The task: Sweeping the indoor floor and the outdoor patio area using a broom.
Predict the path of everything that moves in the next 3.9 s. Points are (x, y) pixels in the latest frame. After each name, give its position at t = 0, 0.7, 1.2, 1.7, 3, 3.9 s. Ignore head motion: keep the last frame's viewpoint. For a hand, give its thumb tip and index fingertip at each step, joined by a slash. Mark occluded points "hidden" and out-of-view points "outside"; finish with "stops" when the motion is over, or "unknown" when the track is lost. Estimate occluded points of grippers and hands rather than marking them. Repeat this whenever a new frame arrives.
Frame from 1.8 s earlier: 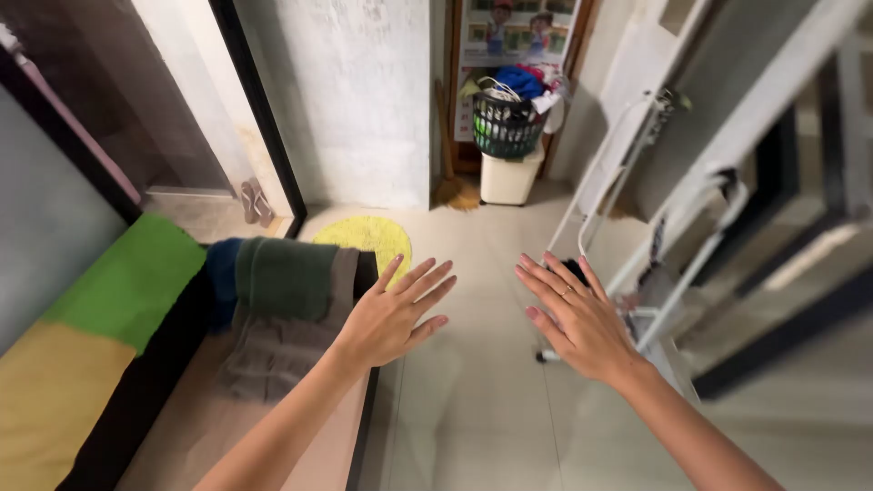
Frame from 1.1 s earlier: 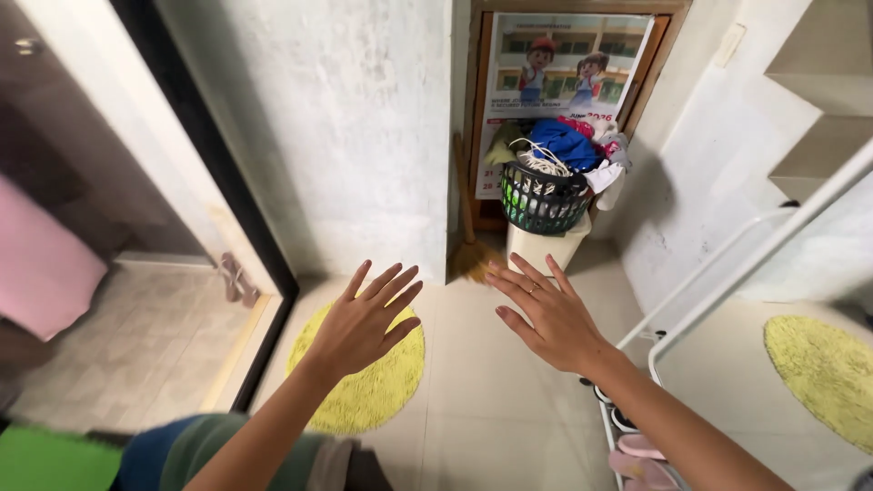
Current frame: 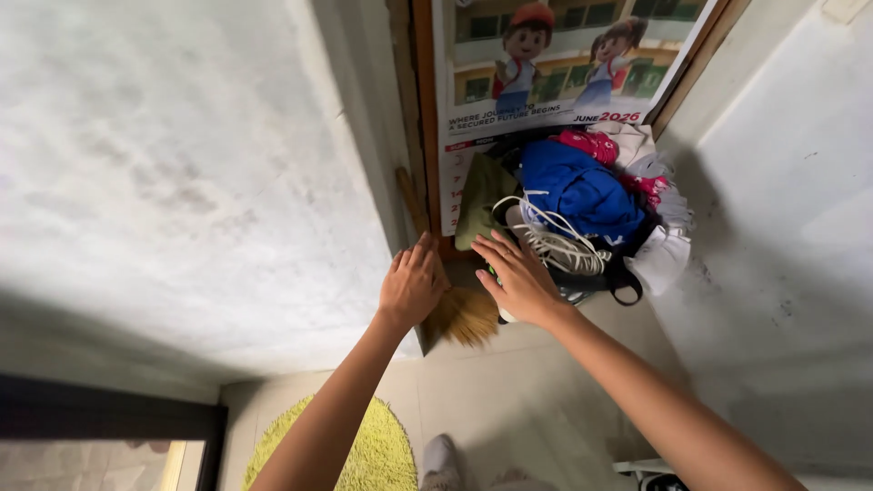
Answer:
straw broom with tan handle: (441, 277) (441, 277) (431, 266) (435, 278) (418, 410) (423, 444)
left hand: (441, 278)/(433, 239) (425, 209)/(411, 182) (414, 191)/(408, 175) (407, 207)/(404, 182) outside outside
right hand: (480, 274)/(476, 244) (461, 191)/(451, 177) (463, 192)/(450, 183) (461, 198)/(448, 190) (445, 406)/(450, 410) (474, 402)/(468, 392)

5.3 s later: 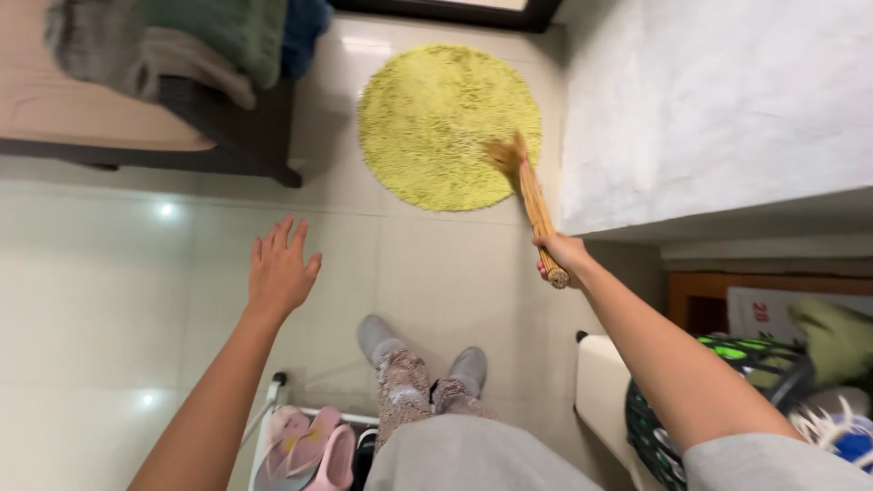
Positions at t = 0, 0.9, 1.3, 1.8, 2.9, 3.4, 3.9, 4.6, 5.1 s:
straw broom with tan handle: (529, 188) (308, 217) (131, 284) (147, 362) (117, 408) (58, 246) outside outside outside
left hand: (317, 258)/(300, 221) (141, 303)/(111, 273) (48, 409)/outside (27, 487)/outside outside outside outside outside outside
right hand: (533, 238)/(533, 242) (338, 261)/(349, 256) (221, 294)/(230, 295) (175, 335)/(193, 326) (178, 362)/(166, 349) (144, 241)/(140, 225) outside/(1, 330) outside outside

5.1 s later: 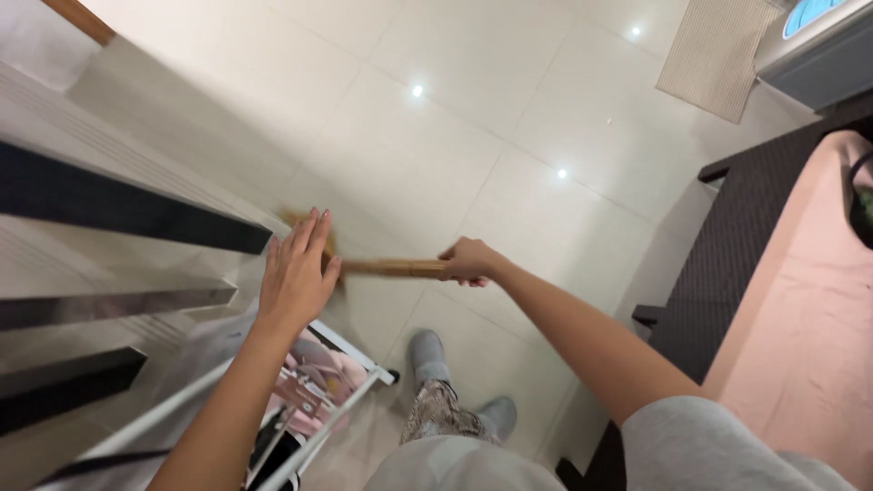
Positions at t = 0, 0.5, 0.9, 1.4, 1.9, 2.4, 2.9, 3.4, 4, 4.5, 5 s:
straw broom with tan handle: (363, 267) (439, 162) (687, 215) (586, 206) (771, 135) (549, 117) (649, 128) (370, 80) (320, 138) (261, 143) (282, 41)
left hand: (338, 259)/(323, 211) (389, 204)/(388, 157) (564, 187)/(582, 144) (602, 171)/(615, 131) (603, 135)/(604, 94) (550, 130)/(544, 89) (466, 96)/(456, 54) (288, 116)/(268, 76) (205, 121)/(178, 82) (197, 117)/(171, 79) (173, 109)/(146, 66)
right hand: (449, 272)/(437, 258) (523, 233)/(524, 218) (683, 295)/(693, 282) (615, 267)/(609, 260) (738, 197)/(749, 186) (599, 176)/(596, 163) (635, 158)/(635, 161) (423, 120)/(421, 119) (351, 126)/(353, 122) (339, 108)/(343, 114) (366, 69)/(358, 58)

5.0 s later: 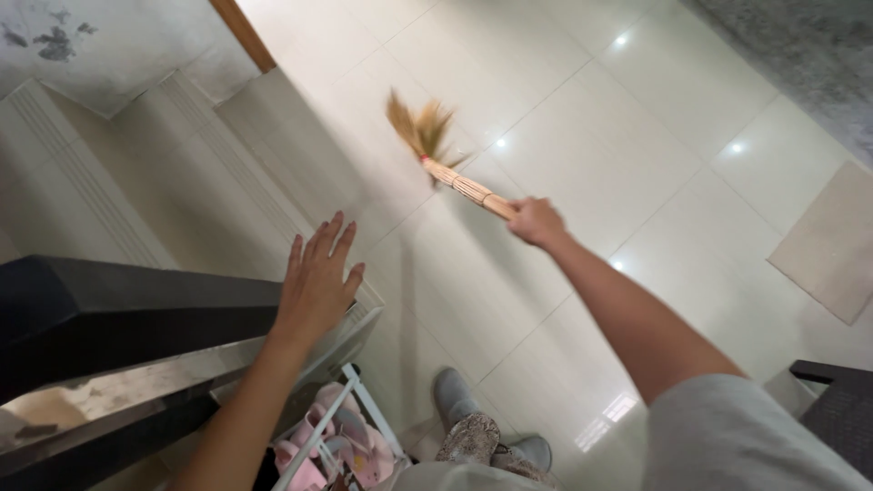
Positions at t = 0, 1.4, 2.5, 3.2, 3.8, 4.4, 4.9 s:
straw broom with tan handle: (445, 175) (764, 163) (819, 151) (696, 110) outside outside outside
left hand: (360, 268)/(350, 224) (696, 154)/(707, 115) (810, 56)/(821, 27) (858, 10)/outside outside outside outside
right hand: (514, 223)/(507, 206) (788, 255)/(795, 247) (822, 231)/(827, 227) (745, 174)/(740, 172) outside outside outside

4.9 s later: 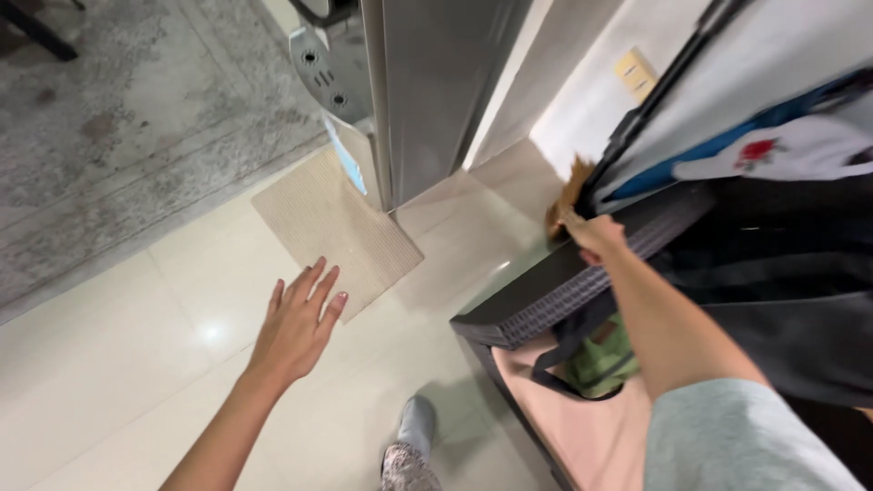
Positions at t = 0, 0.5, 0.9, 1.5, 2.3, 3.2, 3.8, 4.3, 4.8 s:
straw broom with tan handle: (569, 217) (521, 175) (476, 222) (456, 283) (210, 445) outside outside outside outside
left hand: (340, 298)/(333, 268) (319, 290)/(308, 265) (305, 304)/(295, 275) (183, 466)/(174, 418) outside outside outside outside outside
right hand: (588, 242)/(588, 240) (533, 195)/(543, 209) (519, 253)/(519, 245) (488, 301)/(487, 289) (312, 405)/(323, 383) outside outside/(54, 482) outside/(12, 293) (11, 415)/(23, 394)

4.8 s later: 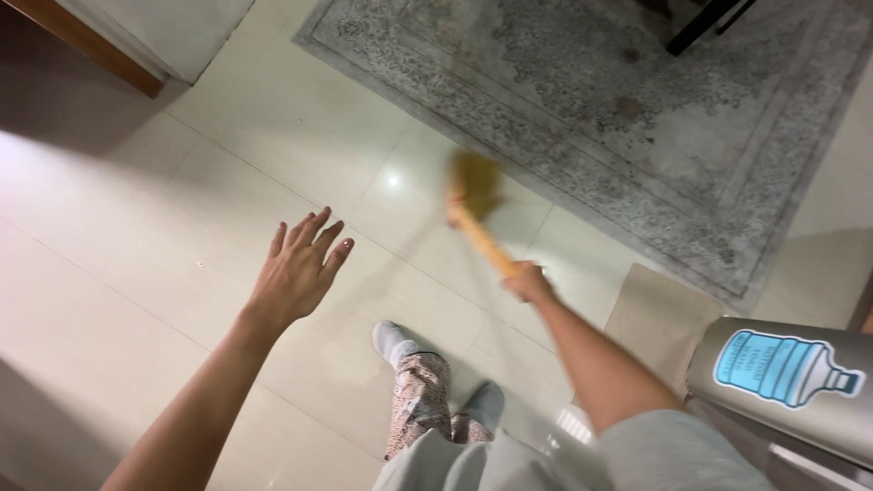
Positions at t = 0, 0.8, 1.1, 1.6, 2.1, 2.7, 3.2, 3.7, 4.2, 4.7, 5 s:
straw broom with tan handle: (471, 228) (419, 130) (268, 206) (152, 316) (66, 218) (79, 406) outside (27, 295) outside (266, 32) (115, 64)
left hand: (349, 246)/(338, 224) (141, 185)/(141, 169) (35, 229)/outside outside outside outside outside outside outside outside outside
right hand: (504, 284)/(510, 273) (434, 172)/(446, 169) (322, 220)/(326, 218) (209, 223)/(206, 223) (125, 200)/(128, 203) (106, 332)/(98, 341) outside (34, 262)/(39, 258) (34, 84)/(22, 73) (267, 27)/(297, 24) (185, 45)/(197, 47)

